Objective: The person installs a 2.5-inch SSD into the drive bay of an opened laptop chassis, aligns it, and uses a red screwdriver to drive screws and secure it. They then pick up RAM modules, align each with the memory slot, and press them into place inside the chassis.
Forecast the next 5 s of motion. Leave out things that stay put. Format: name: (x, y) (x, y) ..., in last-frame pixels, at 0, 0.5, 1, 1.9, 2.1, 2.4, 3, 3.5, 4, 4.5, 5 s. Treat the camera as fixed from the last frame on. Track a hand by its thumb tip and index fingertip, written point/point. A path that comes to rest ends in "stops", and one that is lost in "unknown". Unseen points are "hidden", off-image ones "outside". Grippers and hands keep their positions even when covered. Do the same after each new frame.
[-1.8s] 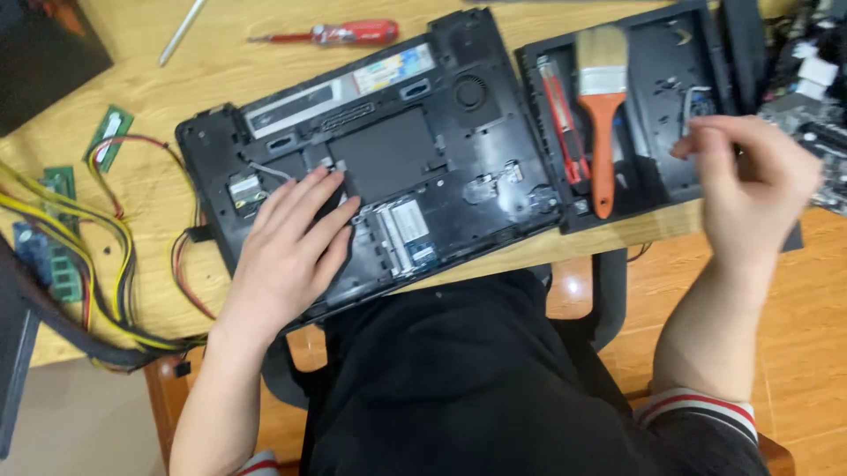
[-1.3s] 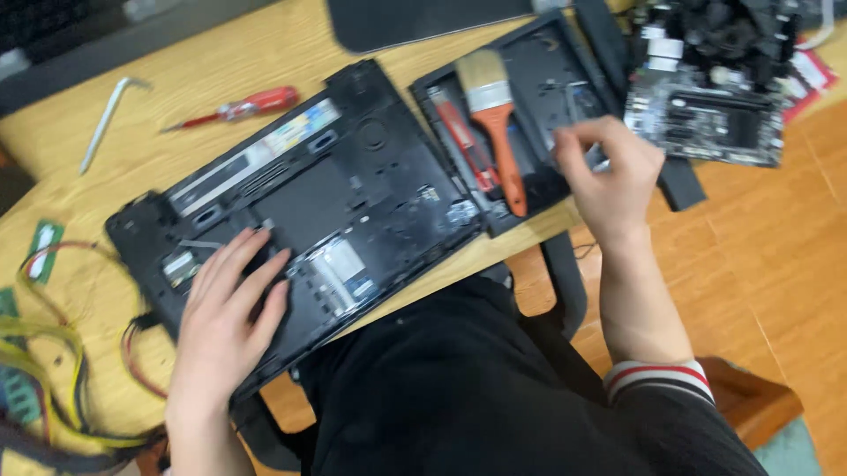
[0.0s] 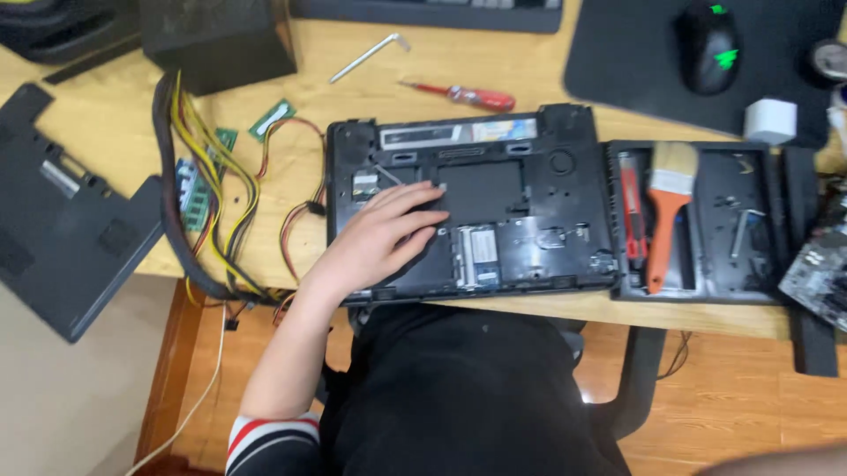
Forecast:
red 2.5-inch SSD: hidden (513, 306) (464, 210) (482, 185) (478, 186) (476, 181) (477, 179) (473, 176) (474, 180) (465, 184) (485, 183)
left hand: (432, 237)/(443, 218) (487, 347)/(508, 262) (457, 258)/(459, 189) (471, 224)/(477, 175) (466, 224)/(474, 175) (463, 229)/(479, 151) (455, 224)/(455, 123) (458, 215)/(470, 142) (457, 216)/(465, 165) (460, 221)/(463, 169) (478, 220)/(480, 172)
right hand: (809, 316)/(823, 309) (524, 310)/(522, 291) (592, 235)/(598, 213) (571, 229)/(573, 201) (574, 227)/(576, 201) (574, 225)/(576, 198) (580, 223)/(582, 199) (579, 223)/(581, 199) (579, 223)/(579, 201) (585, 218)/(581, 201) (578, 220)/(583, 186)

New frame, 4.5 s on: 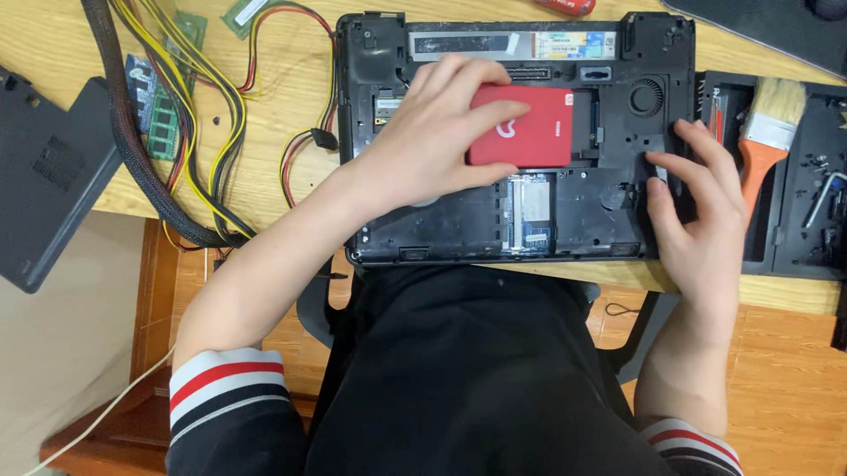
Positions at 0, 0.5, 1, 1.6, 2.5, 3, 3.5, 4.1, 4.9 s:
red 2.5-inch SSD: (520, 127) (541, 128) (541, 127) (541, 127) (542, 129) (524, 111) (527, 109) (545, 129) (539, 129)
left hand: (506, 174)/(521, 107) (527, 173)/(539, 112) (524, 175)/(540, 112) (520, 175)/(538, 112) (526, 172)/(536, 114) (503, 129)/(509, 98) (525, 115)/(519, 62) (520, 174)/(534, 88) (512, 177)/(532, 106)
right hand: (654, 182)/(655, 161) (647, 184)/(664, 143) (637, 183)/(651, 148) (643, 185)/(654, 151) (639, 187)/(649, 153) (642, 189)/(652, 156) (644, 189)/(653, 155) (644, 189)/(653, 156) (635, 191)/(647, 155)

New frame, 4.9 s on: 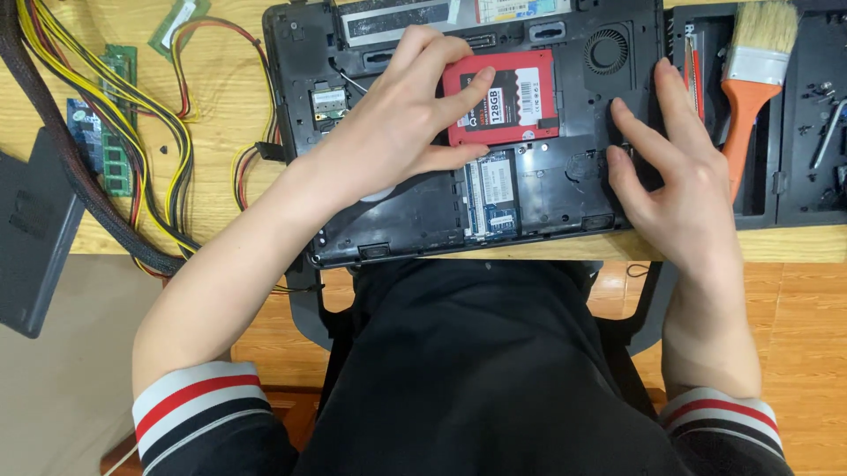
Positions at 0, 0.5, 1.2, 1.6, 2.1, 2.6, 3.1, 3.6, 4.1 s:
left hand: (476, 156)/(485, 75) (469, 168)/(476, 73) (435, 161)/(453, 128) (440, 154)/(458, 118) (438, 156)/(465, 121) (443, 156)/(467, 120) (438, 155)/(462, 101) (375, 152)/(398, 120) (295, 170)/(306, 138)
right hand: (613, 152)/(622, 110) (616, 153)/(621, 113) (617, 151)/(620, 107) (603, 147)/(606, 100) (590, 141)/(567, 89) (628, 137)/(596, 46) (622, 137)/(581, 80) (580, 141)/(553, 100) (530, 167)/(519, 113)

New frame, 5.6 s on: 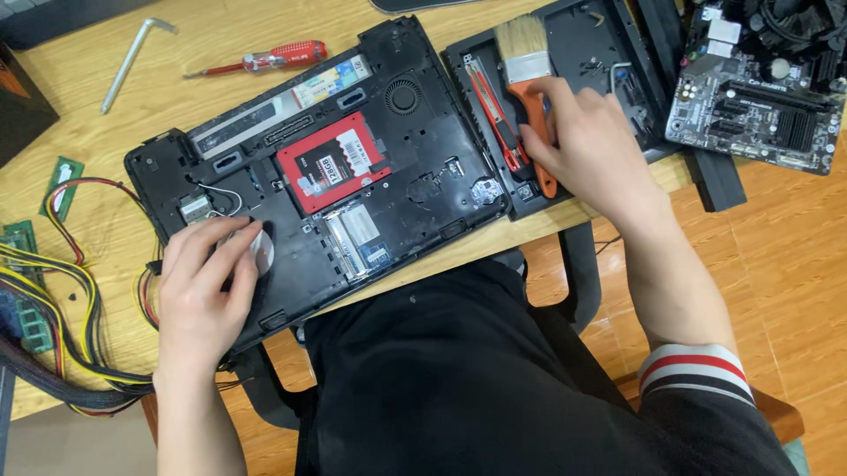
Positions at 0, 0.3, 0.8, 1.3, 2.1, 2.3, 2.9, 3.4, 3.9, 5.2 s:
orange-handled paintbrush: (533, 98) (599, 31) (552, 64) stops
thin metal drive bracket: hidden hidden hidden hidden (475, 92) (470, 101) (465, 83) (353, 250) (271, 200) (291, 190)
left hand: (248, 251)/(253, 228) (247, 249)/(253, 226) (247, 247)/(251, 225) (248, 251)/(253, 226) (250, 255)/(250, 231) (249, 257)/(249, 233) (244, 256)/(243, 234) (327, 290)/(301, 243) (242, 168)/(243, 156) (316, 224)/(276, 164)
right hand: (527, 133)/(537, 89) (592, 70)/(600, 27) (556, 94)/(559, 70) (496, 72)/(509, 75) (491, 90)/(502, 87) (479, 97)/(495, 93) (487, 99)/(505, 92) (394, 250)/(394, 249) (389, 210)/(379, 204) (391, 207)/(386, 207)

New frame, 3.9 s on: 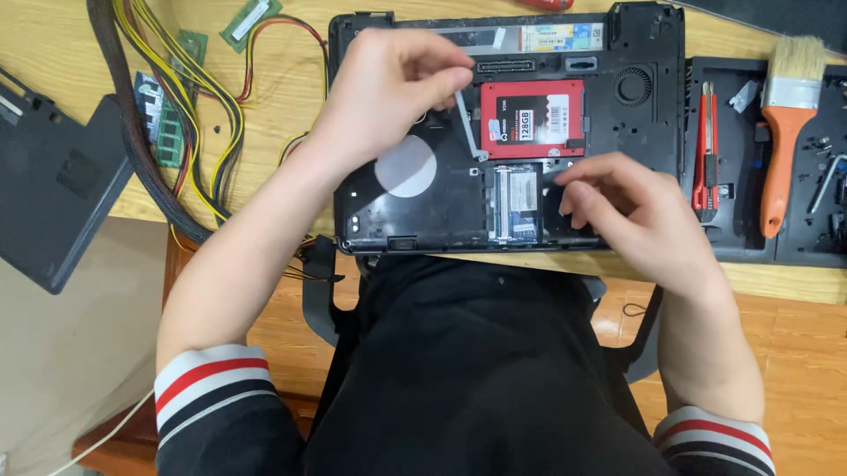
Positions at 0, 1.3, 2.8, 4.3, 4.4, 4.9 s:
thin metal drive bracket: (467, 126) (486, 125) (489, 125) (476, 136) stops
left hand: (464, 80)/(467, 68) (487, 170)/(488, 92) (484, 156)/(486, 94) (480, 169)/(470, 100) (480, 169)/(469, 101) (477, 169)/(469, 107)
right hand: (576, 195)/(564, 183) (569, 191)/(558, 187) (570, 190)/(560, 186) (505, 208)/(488, 173) (505, 209)/(490, 171) (511, 163)/(493, 110)

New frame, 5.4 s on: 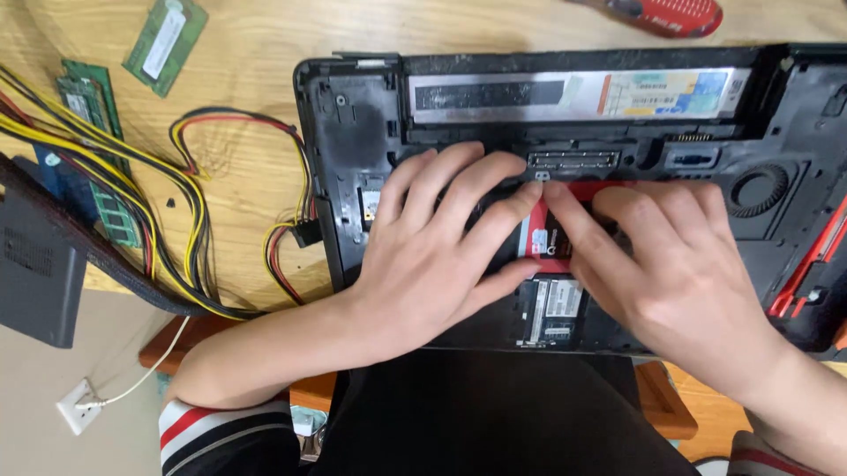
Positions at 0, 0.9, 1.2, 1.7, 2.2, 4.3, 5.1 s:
thin metal drive bracket: (525, 230) (546, 276) (569, 286) (576, 280) (580, 283) (558, 306) (558, 306)
left hand: (533, 269)/(530, 187) (536, 300)/(551, 228) (550, 304)/(580, 234) (547, 294)/(591, 225) (545, 300)/(590, 229) (566, 394)/(585, 393) outside
right hand: (566, 262)/(549, 191) (659, 370)/(664, 326) outside outside outside unknown

